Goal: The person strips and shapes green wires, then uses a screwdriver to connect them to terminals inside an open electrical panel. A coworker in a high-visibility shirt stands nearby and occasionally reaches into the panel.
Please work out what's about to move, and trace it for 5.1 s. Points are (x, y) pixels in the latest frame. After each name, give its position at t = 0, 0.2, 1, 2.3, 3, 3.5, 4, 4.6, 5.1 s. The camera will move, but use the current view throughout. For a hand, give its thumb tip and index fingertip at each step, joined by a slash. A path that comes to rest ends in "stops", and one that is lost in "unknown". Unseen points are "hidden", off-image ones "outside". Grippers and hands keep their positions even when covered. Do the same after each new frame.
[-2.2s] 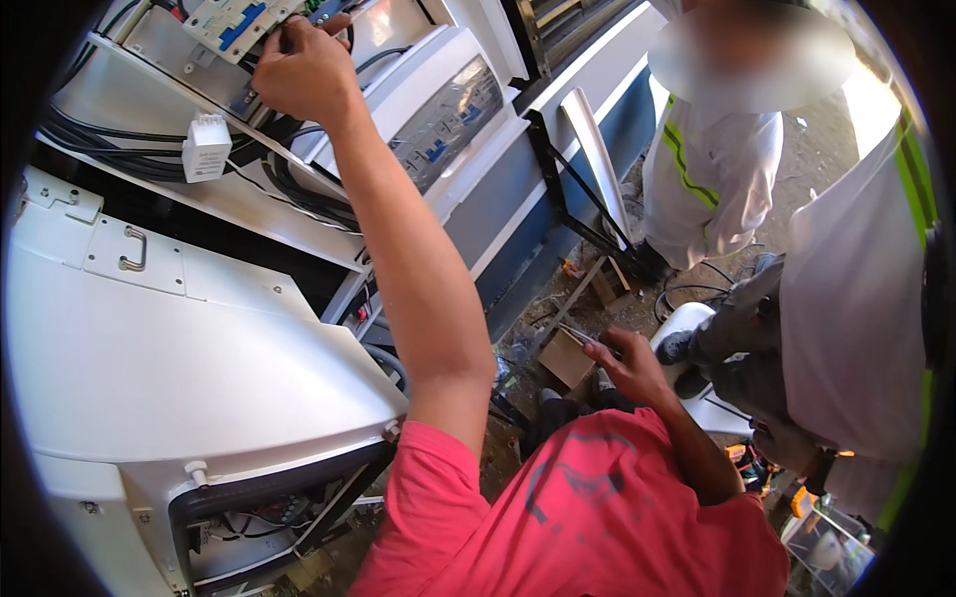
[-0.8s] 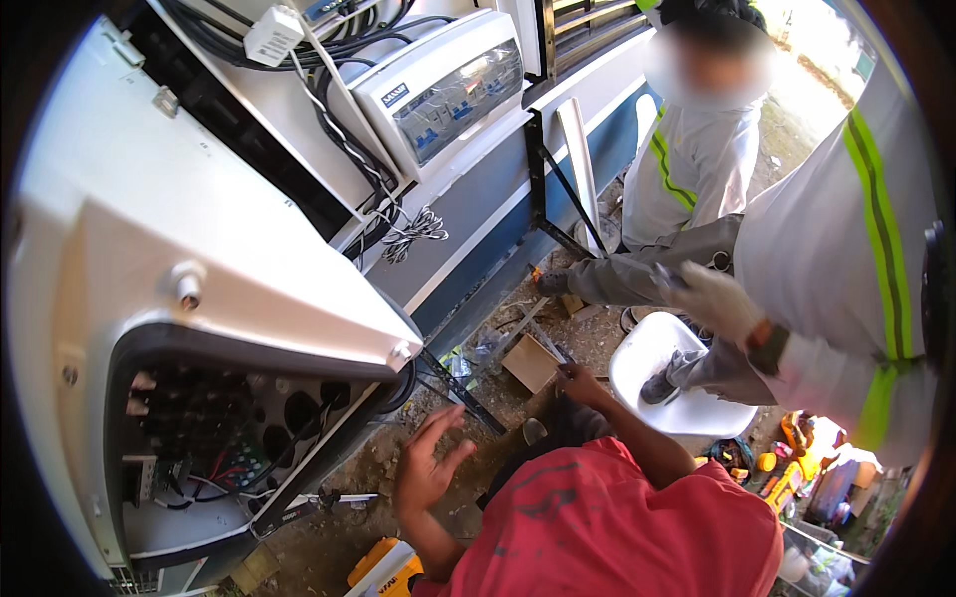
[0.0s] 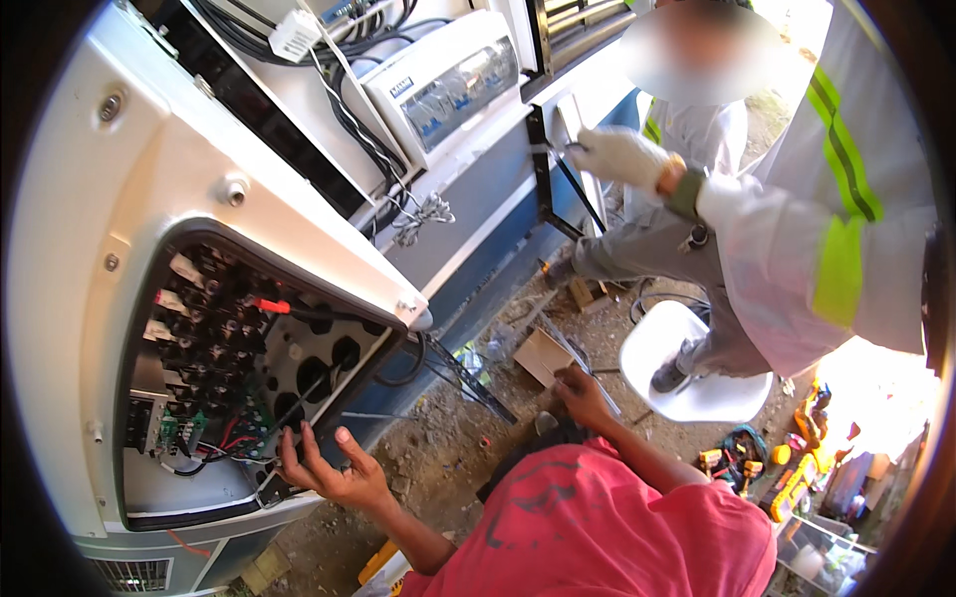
small clear tester screwdriver with red cap: (563, 376) (564, 362) (445, 21) outside outside (445, 16) (446, 26) (438, 58) (395, 7)
right hand: (559, 386)/(556, 373) (555, 371)/(552, 352) (440, 22)/(439, 9) (431, 0)/outside (431, 1)/outside (438, 20)/(438, 9) (442, 30)/(442, 17) (435, 56)/(435, 46) (405, 16)/(414, 13)

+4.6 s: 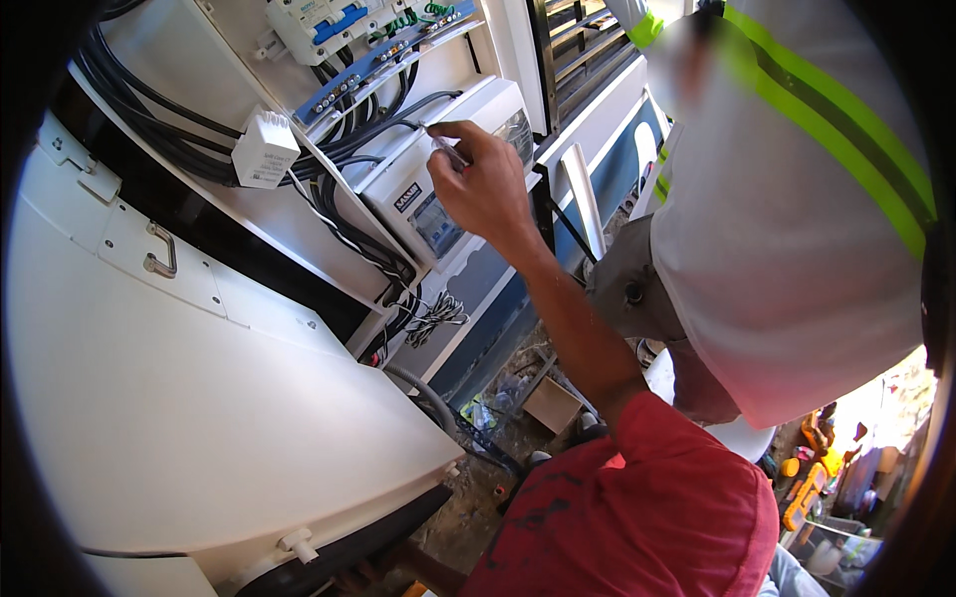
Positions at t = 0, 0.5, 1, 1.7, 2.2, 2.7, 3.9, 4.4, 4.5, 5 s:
small clear tester screwdriver with red cap: (445, 149) (387, 76) (467, 135) (508, 267) (487, 246) (492, 211) hidden hidden hidden hidden
right hand: (442, 150)/(440, 130) (401, 91)/(409, 82) (464, 149)/(459, 131) (502, 279)/(507, 259) (480, 253)/(487, 237) (495, 212)/(501, 212) (616, 470)/(622, 472) (647, 492)/(647, 491) (644, 501)/(645, 499) (645, 484)/(648, 483)

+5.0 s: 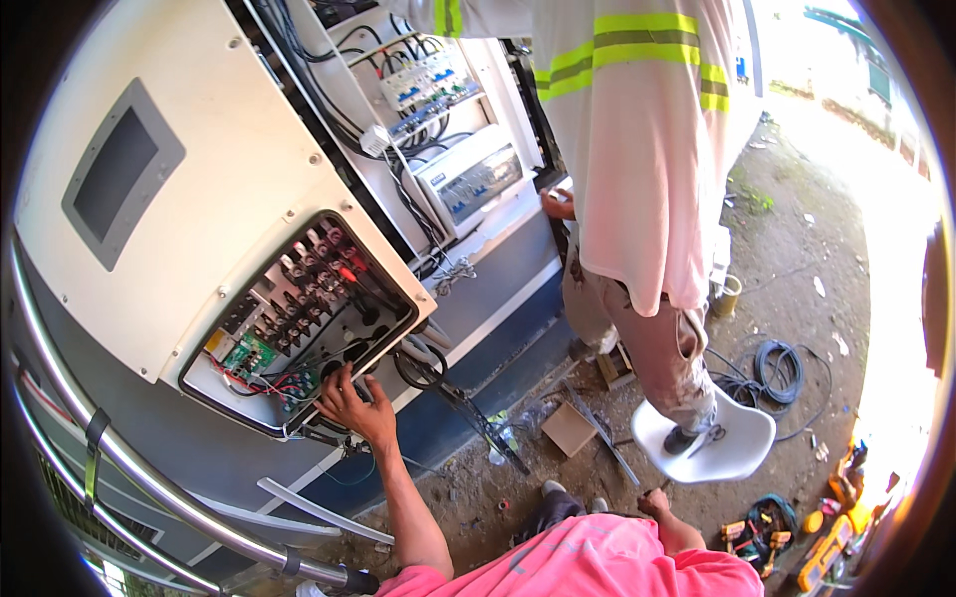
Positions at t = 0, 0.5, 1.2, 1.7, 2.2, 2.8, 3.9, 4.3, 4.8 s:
small clear tester screwdriver with red cap: hidden hidden hidden (580, 416) (481, 237) (471, 217) (464, 218) (470, 212) (467, 200)
left hand: (364, 379)/(348, 366) (364, 380)/(349, 364) (362, 375)/(351, 364) (365, 380)/(350, 366) (364, 386)/(351, 375) (368, 393)/(360, 384) stops
right hand: (639, 500)/(643, 503) (634, 497)/(639, 500) (639, 502)/(643, 505) (576, 428)/(577, 434) (477, 242)/(482, 239) (473, 211)/(471, 227) (463, 224)/(477, 226) (461, 214)/(475, 224) (466, 217)/(467, 207)

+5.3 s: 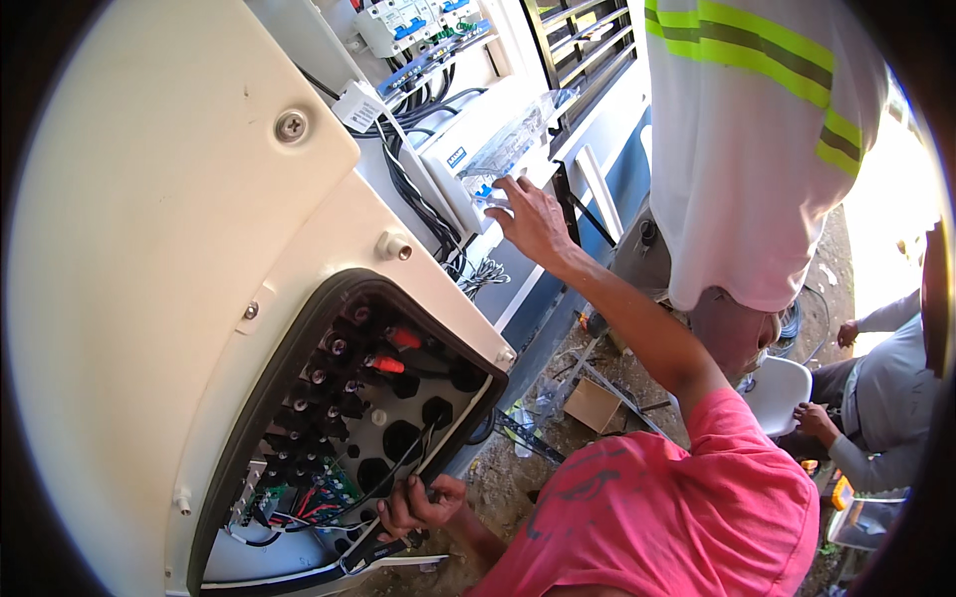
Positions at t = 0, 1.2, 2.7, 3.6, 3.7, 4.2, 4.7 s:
small clear tester screwdriver with red cap: (497, 181) (491, 203) (507, 215) (498, 217) (498, 208) (486, 208) (489, 219)
left hand: (426, 477)/(408, 478) (469, 211)/(492, 200) (477, 211)/(490, 206) (473, 222)/(477, 200) (470, 214)/(485, 196) stops
right hand: (487, 207)/(502, 202) (495, 211)/(495, 197) (510, 216)/(518, 209) (507, 211)/(519, 224) (503, 213)/(513, 217) (492, 223)/(506, 235) (500, 238)/(510, 225)

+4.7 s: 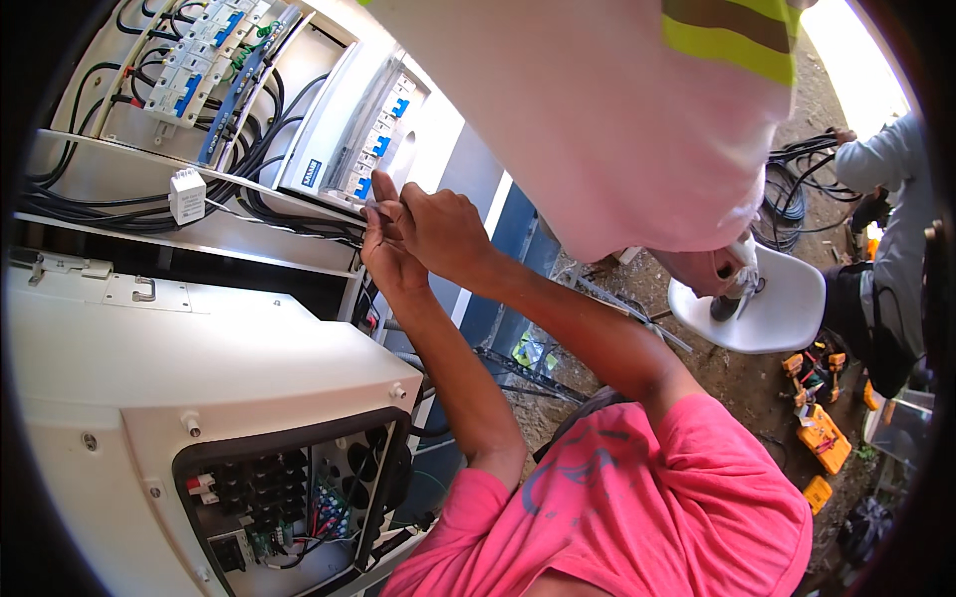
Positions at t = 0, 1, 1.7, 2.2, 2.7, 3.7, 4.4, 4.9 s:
small clear tester screwdriver with red cap: (378, 213) (425, 151) (447, 81) (439, 80) stops
left hand: (358, 211)/(372, 180) (415, 154)/(425, 141) (433, 79)/(450, 73) (422, 76)/(441, 72) (425, 82)/(434, 68) stops
right hand: (397, 229)/(405, 209) (448, 164)/(453, 154) (451, 78)/(455, 76) (439, 74)/(453, 82) (453, 70)/(469, 97) (443, 80)/(456, 75) (449, 84)/(452, 74) (444, 85)/(439, 71)

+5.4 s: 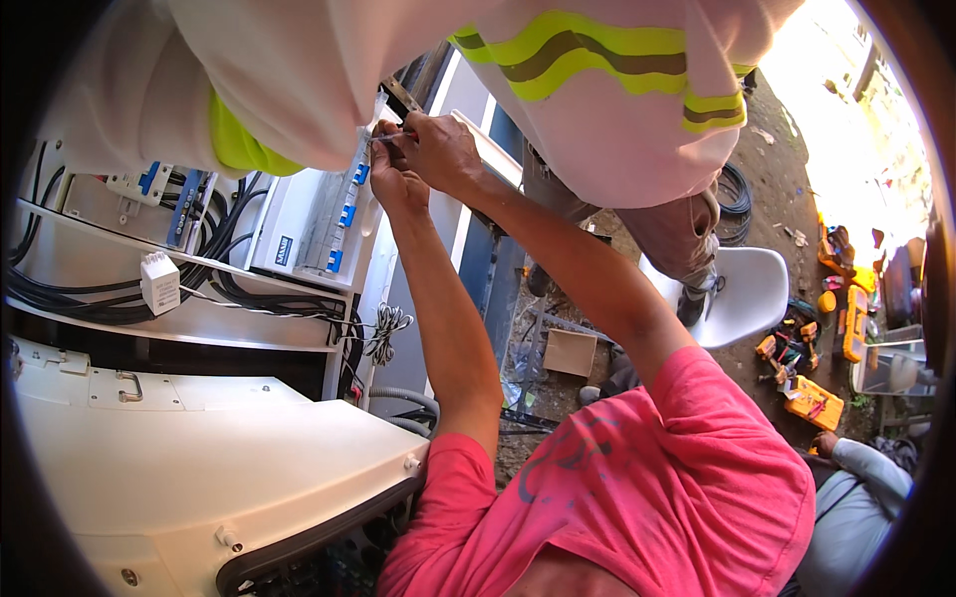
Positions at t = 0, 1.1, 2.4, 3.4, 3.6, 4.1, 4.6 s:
left hand: (374, 141)/(384, 124) (375, 146)/(382, 126) (370, 134)/(384, 127) (366, 146)/(383, 130) (371, 141)/(386, 132) (364, 144)/(379, 131) (366, 156)/(368, 137)

